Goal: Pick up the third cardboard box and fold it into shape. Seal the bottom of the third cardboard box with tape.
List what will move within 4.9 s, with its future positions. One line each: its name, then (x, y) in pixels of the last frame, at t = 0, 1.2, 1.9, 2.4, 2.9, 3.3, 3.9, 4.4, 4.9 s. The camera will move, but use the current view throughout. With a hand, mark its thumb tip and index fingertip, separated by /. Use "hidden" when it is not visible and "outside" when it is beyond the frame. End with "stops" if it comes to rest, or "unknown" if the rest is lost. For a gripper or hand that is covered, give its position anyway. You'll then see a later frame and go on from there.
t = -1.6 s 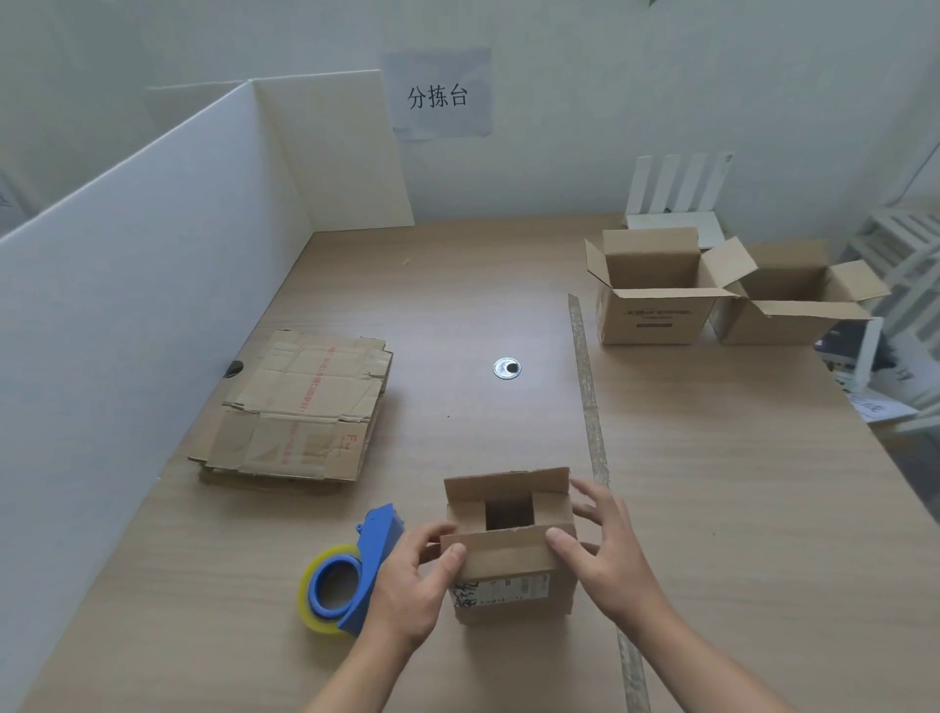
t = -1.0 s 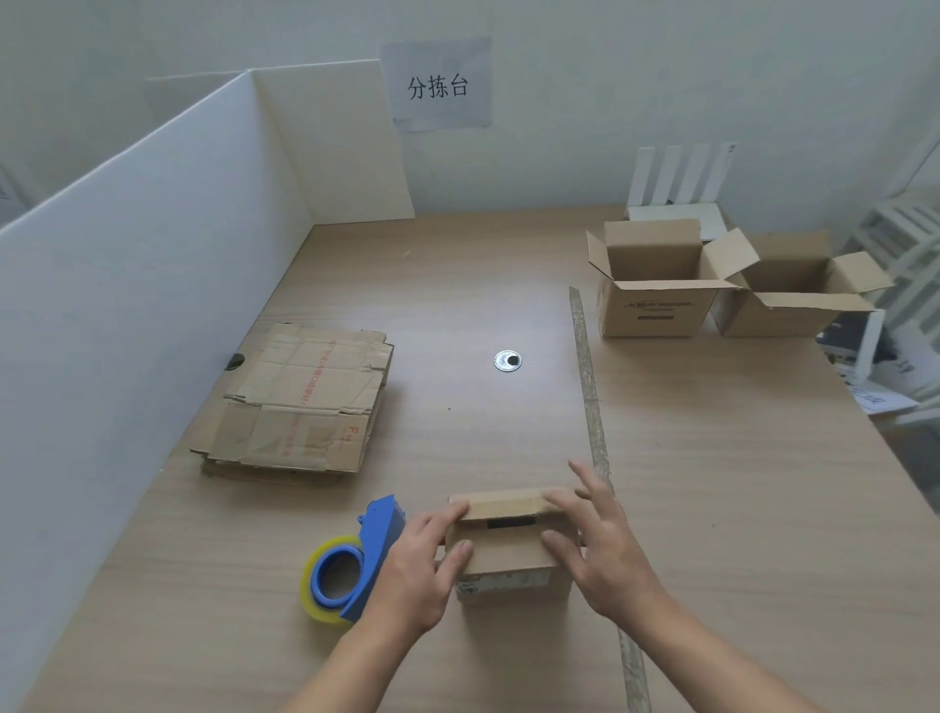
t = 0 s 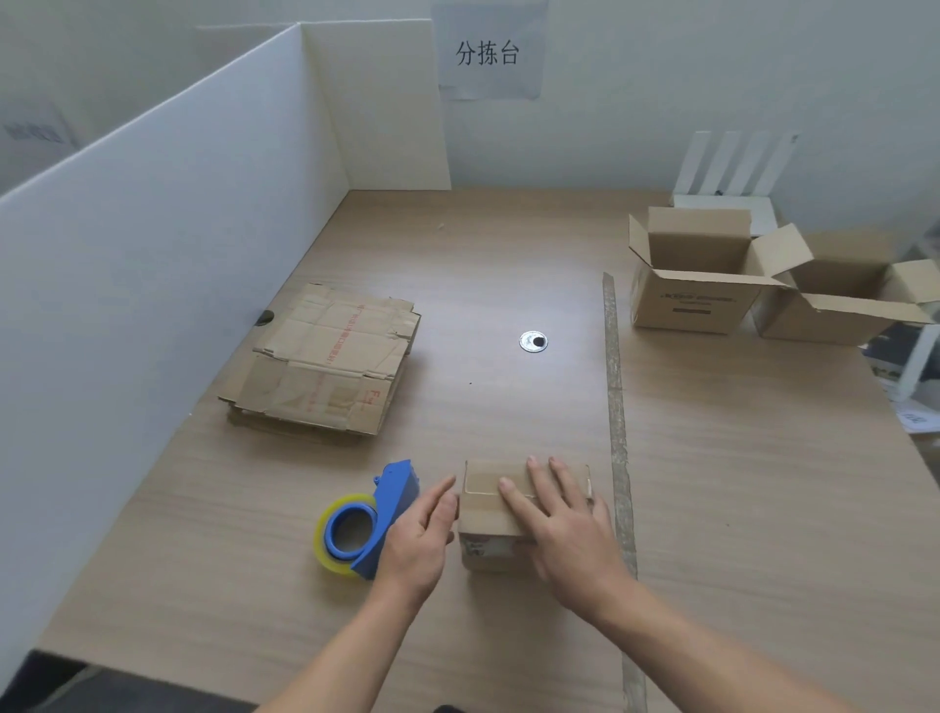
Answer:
small cardboard box: (514, 515) (482, 567) (461, 583) (444, 586) (443, 589) (454, 598) (456, 605) (472, 606) (487, 608)
blue tape dispenser with yellow roll: (366, 523) (366, 523) (366, 523) (364, 513) (353, 515) (380, 556) (408, 555) (431, 563) (438, 562)
left hand: (452, 494)/(456, 475) (426, 567)/(419, 560) (358, 584)/(371, 541) (371, 551)/(385, 494) (350, 541)/(363, 487) (358, 599)/(408, 539) (360, 587)/(430, 564) (409, 608)/(458, 568) (415, 609)/(461, 566)
right hand: (530, 570)/(508, 488) (495, 587)/(492, 511) (487, 647)/(462, 566) (438, 606)/(451, 559) (435, 611)/(443, 577) (449, 618)/(475, 578) (479, 597)/(480, 550) (507, 581)/(508, 589) (556, 593)/(554, 614)

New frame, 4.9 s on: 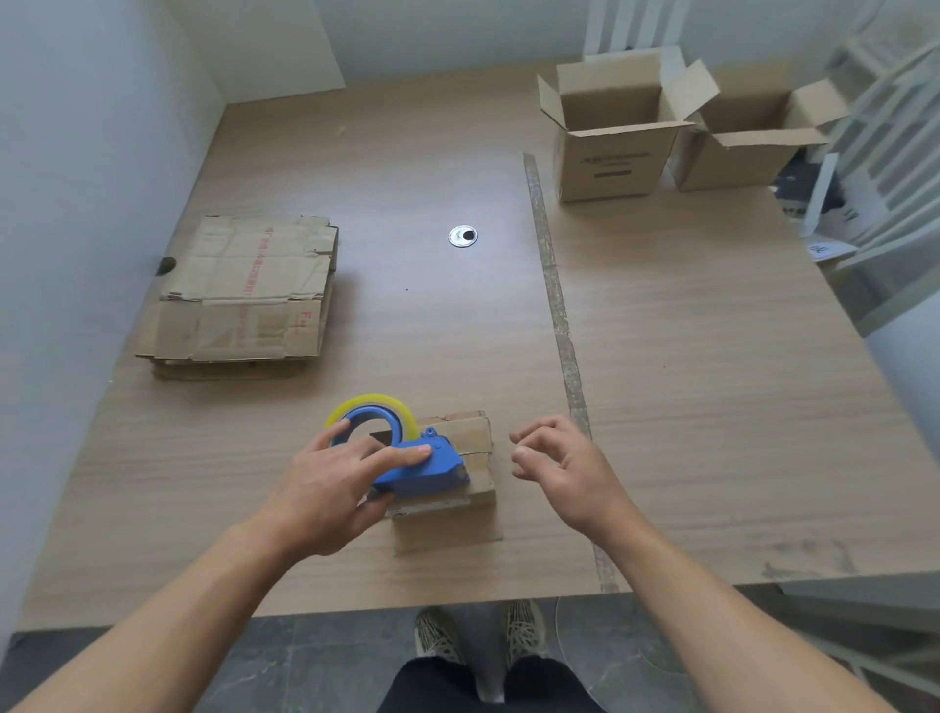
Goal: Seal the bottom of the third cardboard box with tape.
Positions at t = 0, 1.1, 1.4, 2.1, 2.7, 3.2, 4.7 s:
blue tape dispenser with yellow roll: (399, 448) (409, 449) (409, 449) (410, 449) (412, 447) (412, 449) (296, 491)
left hand: (384, 490)/(421, 445) (395, 490)/(431, 445) (390, 497)/(430, 445) (388, 498)/(431, 443) (397, 484)/(433, 436) (402, 487)/(436, 437) (294, 483)/(330, 440)
right hand: (513, 447)/(514, 464) (515, 444)/(530, 448) (512, 446)/(524, 447) (502, 442)/(501, 444) (505, 429)/(505, 438) (491, 430)/(500, 430) (487, 425)/(484, 403)

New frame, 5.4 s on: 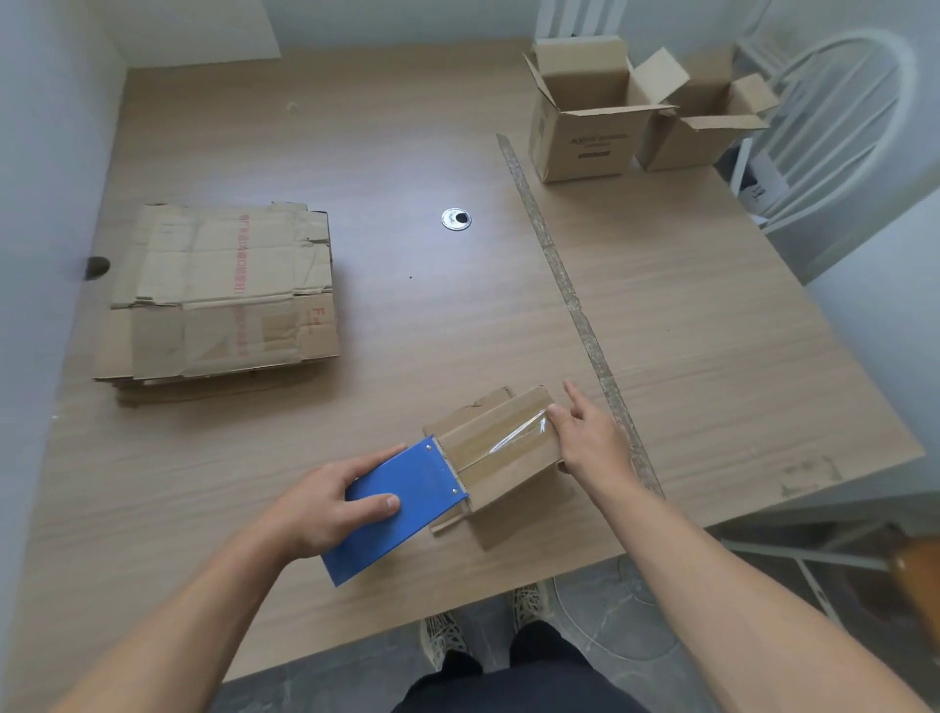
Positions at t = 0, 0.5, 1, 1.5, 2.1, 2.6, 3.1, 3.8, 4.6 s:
small cardboard box: (502, 456) (496, 456) (495, 456) (478, 460) (489, 462) (492, 462) (493, 456) (490, 433) (506, 411)
blue tape dispenser with yellow roll: (394, 506) (393, 511) (393, 514) (392, 513) (351, 540) (399, 515) (381, 500) (360, 488) (392, 449)
left hand: (397, 500)/(411, 451) (398, 501)/(414, 454) (395, 507)/(409, 454) (392, 506)/(408, 454) (366, 525)/(378, 478) (414, 491)/(410, 470) (379, 479)/(369, 429) (354, 472)/(335, 423) (403, 474)/(391, 403)
right hand: (550, 402)/(556, 382) (517, 419)/(547, 413) (528, 409)/(546, 414) (467, 452)/(477, 402) (469, 492)/(462, 430) (463, 500)/(460, 431) (462, 489)/(463, 426) (457, 492)/(464, 439) (525, 455)/(484, 409)

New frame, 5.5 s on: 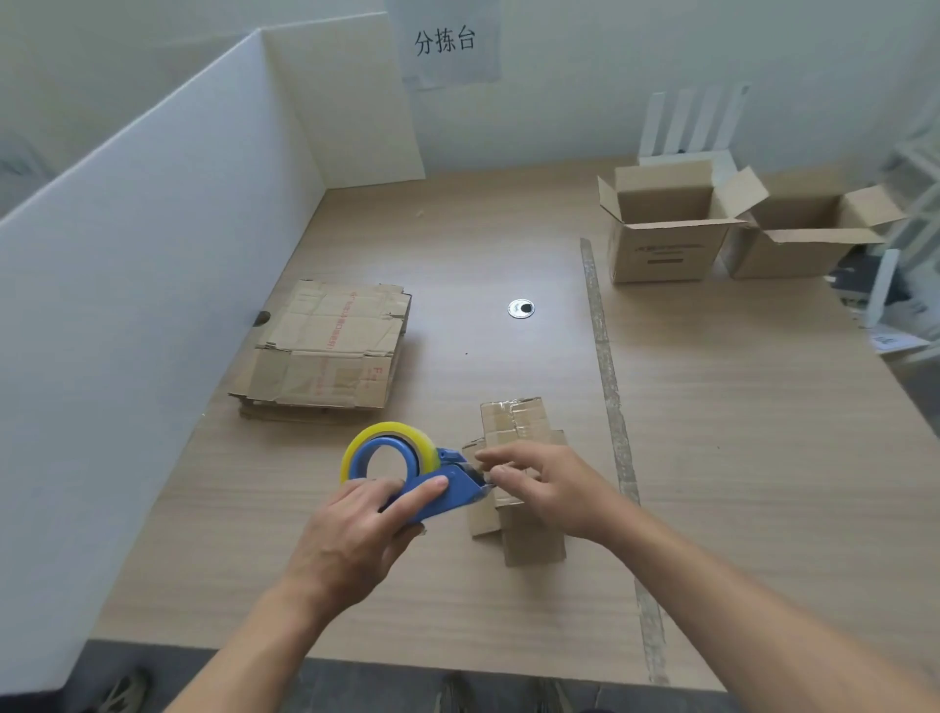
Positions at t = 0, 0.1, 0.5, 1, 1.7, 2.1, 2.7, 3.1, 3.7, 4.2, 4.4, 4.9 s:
blue tape dispenser with yellow roll: (416, 473) (423, 475) (441, 473) (455, 503) (456, 514) (435, 517) (447, 519) (451, 519) (450, 515) (452, 509) (451, 510) (435, 513)
left hand: (420, 524)/(440, 464) (425, 526)/(448, 463) (440, 525)/(466, 461) (442, 542)/(472, 474) (436, 527)/(476, 456) (424, 522)/(463, 460) (448, 506)/(478, 462) (457, 507)/(480, 466) (459, 504)/(479, 464) (461, 496)/(482, 458) (457, 502)/(480, 460) (420, 515)/(455, 468)
right hand: (494, 467)/(476, 454) (499, 461)/(480, 455) (505, 466)/(494, 463) (516, 463)/(510, 482) (564, 469)/(557, 492) (579, 495)/(591, 508) (568, 494)/(575, 505) (562, 496)/(571, 497) (552, 503)/(556, 519) (567, 519)/(524, 477) (538, 513)/(516, 482) (538, 489)/(517, 479)

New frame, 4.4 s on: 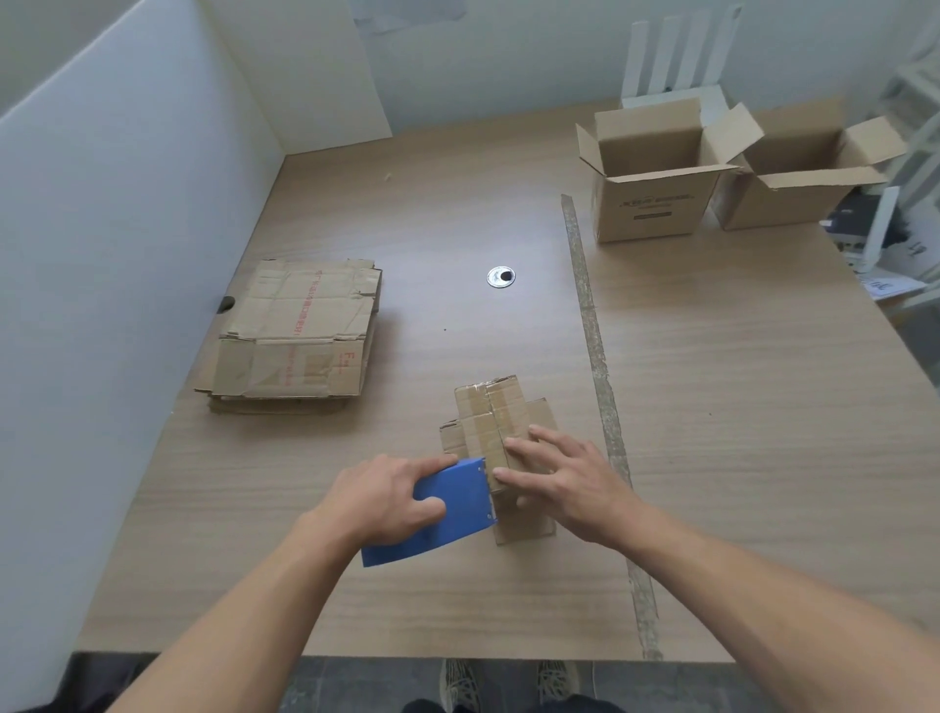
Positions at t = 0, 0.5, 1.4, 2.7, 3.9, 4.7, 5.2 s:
blue tape dispenser with yellow roll: (429, 509) (411, 511) (400, 486) (362, 530) stops
left hand: (435, 497)/(459, 449) (397, 514)/(433, 459) (415, 493)/(424, 435) (460, 494)/(457, 465) (449, 475)/(451, 478) (453, 501)/(459, 482) (457, 506)/(460, 482)
right hand: (523, 499)/(499, 469) (523, 474)/(501, 464) (518, 475)/(496, 455) (514, 501)/(495, 480) (508, 496)/(484, 472) (509, 502)/(477, 481) (508, 500)/(477, 480)

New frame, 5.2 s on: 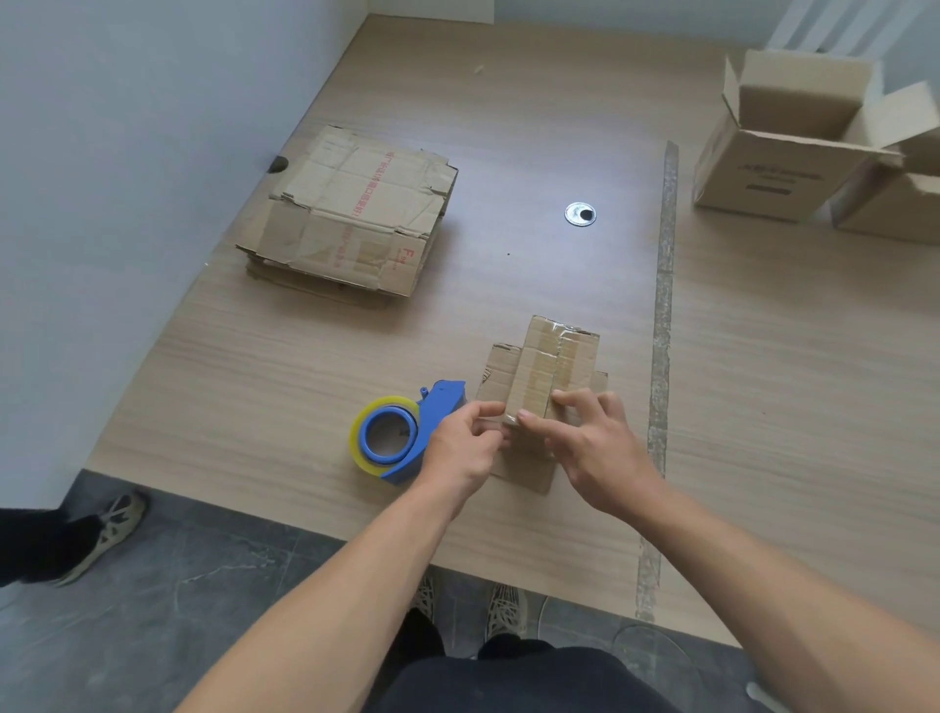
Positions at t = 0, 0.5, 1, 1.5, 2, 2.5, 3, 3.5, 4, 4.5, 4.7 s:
small cardboard box: (546, 397) (547, 396) (549, 395) (560, 400) (573, 395) (576, 400) (567, 411) (579, 376) (540, 377) (575, 398) (564, 404)
left hand: (496, 433)/(503, 410) (512, 419)/(500, 395) (505, 417)/(503, 393) (513, 478)/(532, 412) (536, 451)/(551, 393) (546, 381)/(535, 335) (531, 383)/(515, 349) (530, 400)/(525, 354) (509, 401)/(503, 355) (524, 408)/(526, 366) (530, 431)/(532, 386)
right hand: (547, 440)/(522, 413) (545, 438)/(522, 413) (559, 436)/(537, 408) (549, 430)/(558, 394) (573, 430)/(607, 370) (599, 435)/(597, 396) (612, 416)/(637, 406) (622, 389)/(647, 362) (589, 402)/(600, 378) (595, 407)/(619, 384) (572, 429)/(588, 385)

